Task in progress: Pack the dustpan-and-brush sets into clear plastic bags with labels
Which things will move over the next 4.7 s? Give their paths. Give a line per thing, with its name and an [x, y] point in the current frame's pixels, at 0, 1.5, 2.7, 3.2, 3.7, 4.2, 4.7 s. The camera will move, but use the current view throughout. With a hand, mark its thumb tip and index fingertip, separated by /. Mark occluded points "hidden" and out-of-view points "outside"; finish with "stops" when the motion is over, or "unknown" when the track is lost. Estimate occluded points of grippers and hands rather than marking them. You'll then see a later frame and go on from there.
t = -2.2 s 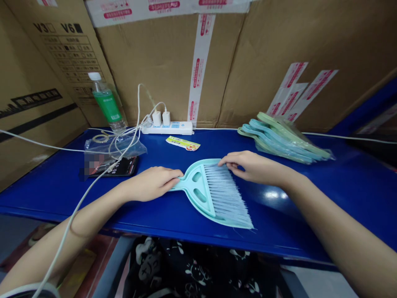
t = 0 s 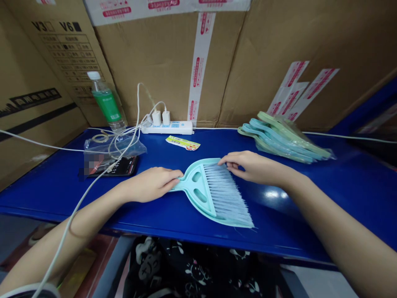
right hand: [227, 166]/[216, 169] [227, 167]/[216, 168] [228, 166]/[226, 172] [228, 166]/[227, 172] [230, 168]/[228, 171] stops

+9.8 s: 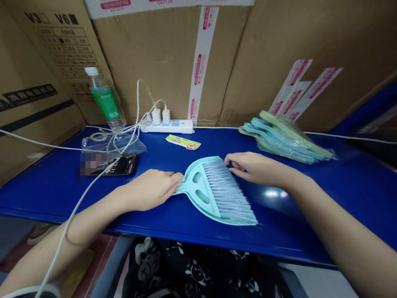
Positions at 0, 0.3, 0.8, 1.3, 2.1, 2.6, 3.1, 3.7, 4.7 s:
yellow printed label card: [184, 142] [184, 142] [184, 142] [184, 142] [184, 142] [183, 142] [229, 156] [233, 196] [229, 193]
left hand: [179, 185]/[177, 190] [179, 185]/[177, 189] [179, 185]/[177, 189] [180, 185]/[176, 191] [178, 180]/[178, 183] [178, 179]/[178, 182] [177, 180]/[179, 182] stops
right hand: [229, 168]/[227, 171] [228, 166]/[232, 172] [229, 167]/[226, 171] [229, 174]/[215, 177] [231, 157]/[222, 141] [198, 146]/[194, 148] [234, 156]/[246, 163] [233, 200]/[219, 184] [223, 157]/[218, 161]

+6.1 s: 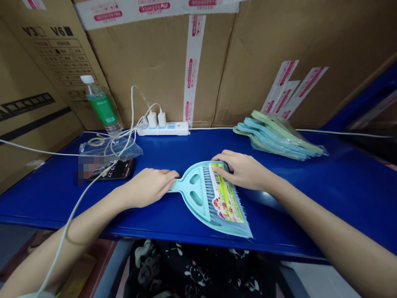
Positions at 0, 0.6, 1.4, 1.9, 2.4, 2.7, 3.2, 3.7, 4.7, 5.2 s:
light blue dustpan and brush set: [208, 197] [208, 196] [207, 195] [209, 191] [211, 192] [215, 188] [221, 179] [226, 175] [227, 176] [258, 167]
yellow printed label card: [225, 195] [224, 195] [223, 194] [225, 190] [227, 190] [231, 185] [237, 178] [243, 175] [243, 176] [280, 167]
clear plastic bag: [110, 154] [110, 154] [110, 154] [107, 156] [114, 155] [129, 150] [148, 147] [157, 152] [153, 150] [185, 163]
left hand: [175, 180]/[178, 181] [173, 181]/[176, 182] [162, 158]/[162, 158] [144, 158]/[140, 162] [147, 161]/[143, 164] [159, 164]/[156, 167] [164, 163]/[172, 150] [164, 173]/[183, 164] [149, 156]/[152, 159] [157, 168]/[174, 172]
right hand: [213, 167]/[209, 164] [219, 195]/[204, 168] [214, 160]/[212, 168] [217, 155]/[218, 163] [214, 156]/[217, 167] [219, 154]/[227, 164] [224, 148]/[237, 158] [230, 144]/[242, 155] [230, 145]/[242, 156] [257, 132]/[266, 146]

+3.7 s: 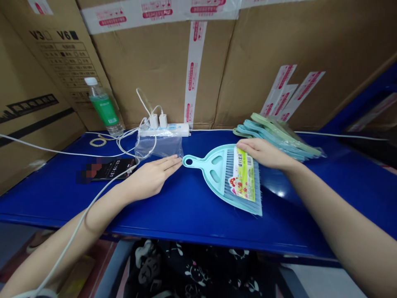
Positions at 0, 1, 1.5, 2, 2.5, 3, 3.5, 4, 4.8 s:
light blue dustpan and brush set: [226, 175] [227, 177] [257, 168] [262, 178] [263, 183] [248, 184] [242, 186] [224, 184] [209, 186]
yellow printed label card: [243, 175] [243, 176] [279, 168] [282, 178] [282, 182] [268, 181] [264, 185] [242, 183] [222, 188]
clear plastic bag: [159, 152] [155, 151] [186, 164] [188, 179] [186, 179] [183, 177] [185, 175] [181, 179] [180, 181]
left hand: [165, 173]/[184, 165] [150, 157]/[154, 160] [158, 168]/[175, 172] [154, 160]/[169, 158] [163, 167]/[166, 163] [198, 201]/[205, 200] [199, 195]/[198, 197] [153, 159]/[155, 162] [171, 166]/[167, 173]
right hand: [230, 145]/[242, 156] [230, 147]/[241, 157] [257, 134]/[265, 148] [257, 144]/[265, 156] [253, 151]/[267, 161] [243, 154]/[259, 162] [238, 154]/[255, 162] [225, 154]/[241, 163] [216, 155]/[228, 164]

